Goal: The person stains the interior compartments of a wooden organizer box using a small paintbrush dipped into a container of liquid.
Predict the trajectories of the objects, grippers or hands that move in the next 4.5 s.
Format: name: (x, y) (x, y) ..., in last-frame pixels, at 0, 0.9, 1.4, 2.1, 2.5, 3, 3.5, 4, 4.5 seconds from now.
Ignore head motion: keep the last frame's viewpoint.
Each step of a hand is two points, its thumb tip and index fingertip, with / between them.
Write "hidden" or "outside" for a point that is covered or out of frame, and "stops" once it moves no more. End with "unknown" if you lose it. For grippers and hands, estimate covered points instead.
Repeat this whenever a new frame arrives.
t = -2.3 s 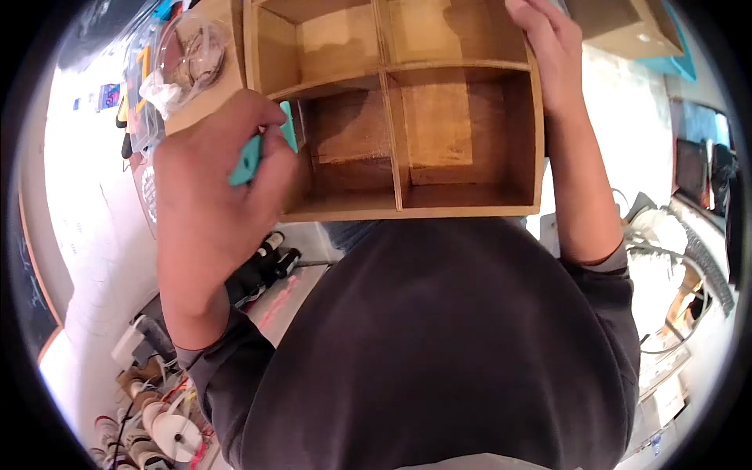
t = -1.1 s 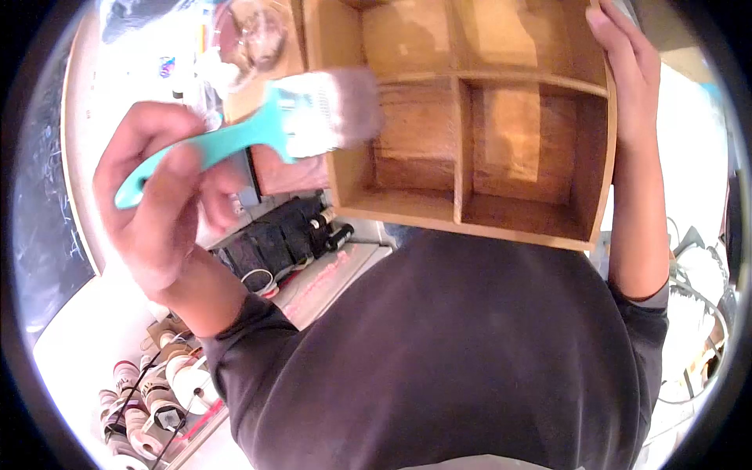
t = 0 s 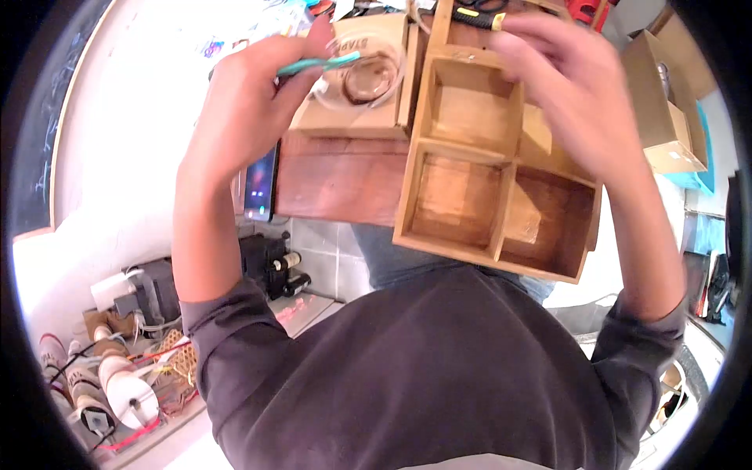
teal-handled paintbrush: (336, 62) (327, 83) (327, 83) (327, 83) (327, 83) (327, 83) (303, 91) (302, 77) (278, 74)
clear round plastic stain container: (362, 73) (350, 57) (346, 65) (352, 61) (350, 57) (347, 58) (343, 66) (342, 71) (358, 75)
left hand: (313, 68)/(320, 52) (282, 134)/(284, 95) (252, 214)/(236, 187) (242, 208)/(230, 195) (272, 204)/(238, 181) (291, 164)/(256, 129) (268, 110)/(268, 89) (257, 71)/(268, 71) (233, 91)/(239, 96)
right hand: (513, 43)/(506, 31) (375, 30)/(382, 53) (325, 41)/(380, 60) (346, 31)/(385, 53) (379, 29)/(388, 52) (376, 44)/(385, 59) (372, 55)/(387, 58) (378, 56)/(393, 72) (411, 42)/(420, 54)

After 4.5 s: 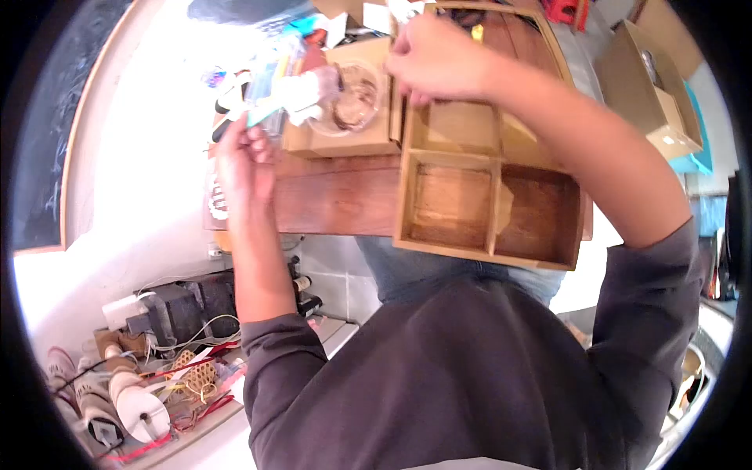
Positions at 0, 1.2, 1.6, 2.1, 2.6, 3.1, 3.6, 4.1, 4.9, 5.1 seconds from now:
teal-handled paintbrush: (280, 101) (444, 182) (450, 187) (454, 205) (454, 196) (459, 189) (443, 197) (452, 170) (455, 194) (444, 196)
left hand: (240, 117)/(246, 121) (431, 177)/(433, 167) (442, 179)/(441, 173) (444, 192)/(444, 189) (448, 179)/(446, 179) (464, 164)/(450, 184) (451, 175)/(437, 191) (456, 161)/(444, 165) (462, 164)/(445, 187) (458, 176)/(437, 191)
right hand: (394, 64)/(404, 73) (586, 203)/(588, 152) (581, 202)/(585, 154) (581, 202)/(585, 155) (582, 204)/(584, 155) (579, 203)/(582, 154) (582, 200)/(583, 154) (606, 203)/(589, 151) (583, 196)/(580, 153) (584, 197)/(580, 153)

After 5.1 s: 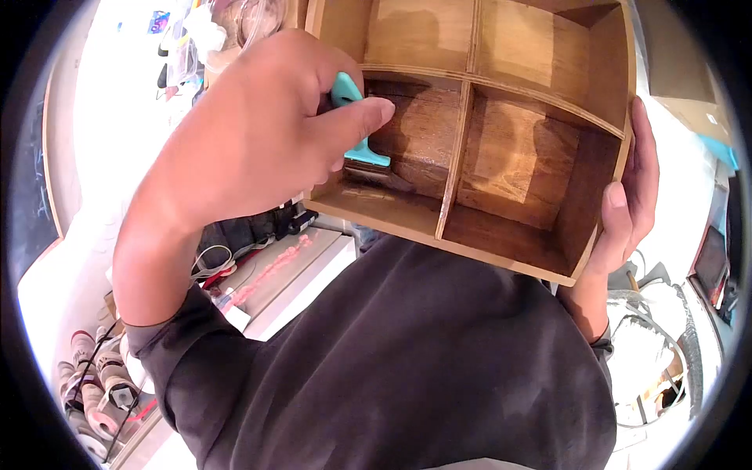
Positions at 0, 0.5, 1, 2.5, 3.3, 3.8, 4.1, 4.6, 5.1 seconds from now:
teal-handled paintbrush: (360, 143) (364, 155) (369, 167) (352, 164) (324, 134) (348, 145) (319, 137) (297, 147) (330, 114)
wooden organizer box with hinged lid: (468, 78) (477, 78) (469, 77) (470, 73) (497, 79) (510, 80) (504, 78) (474, 76) (452, 78)
left hand: (386, 108)/(348, 135) (444, 121)/(397, 110) (384, 140)/(341, 161) (353, 146)/(361, 147) (314, 128)/(334, 125) (333, 148)/(344, 135) (294, 149)/(312, 133) (279, 166)/(290, 143) (302, 125)/(311, 126)
right hand: (624, 186)/(629, 99) (622, 177)/(634, 102) (650, 236)/(642, 107) (643, 210)/(648, 105) (619, 174)/(640, 106) (620, 184)/(640, 107) (620, 183)/(639, 105) (613, 178)/(633, 100) (616, 184)/(637, 106)

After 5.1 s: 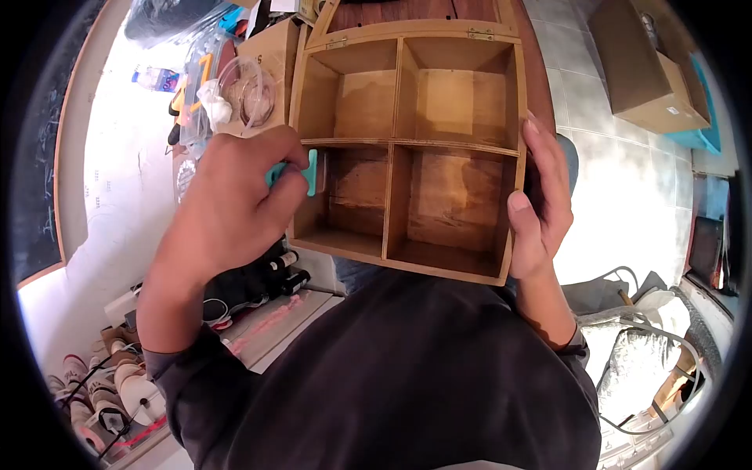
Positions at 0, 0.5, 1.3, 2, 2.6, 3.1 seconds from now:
teal-handled paintbrush: (303, 174) (312, 201) (304, 206) (296, 211) (290, 199) (159, 166)
wooden organizer box with hinged lid: (391, 142) (391, 141) (409, 139) (422, 136) (416, 133) (348, 163)
left hand: (286, 181)/(292, 182) (299, 181)/(302, 182) (272, 192)/(283, 185) (282, 247)/(283, 218) (279, 248)/(278, 220) (160, 187)/(155, 172)
right hand: (517, 191)/(529, 125) (515, 192)/(526, 126) (514, 193)/(526, 125) (516, 192)/(535, 122) (520, 193)/(531, 126) (377, 37)/(375, 1)

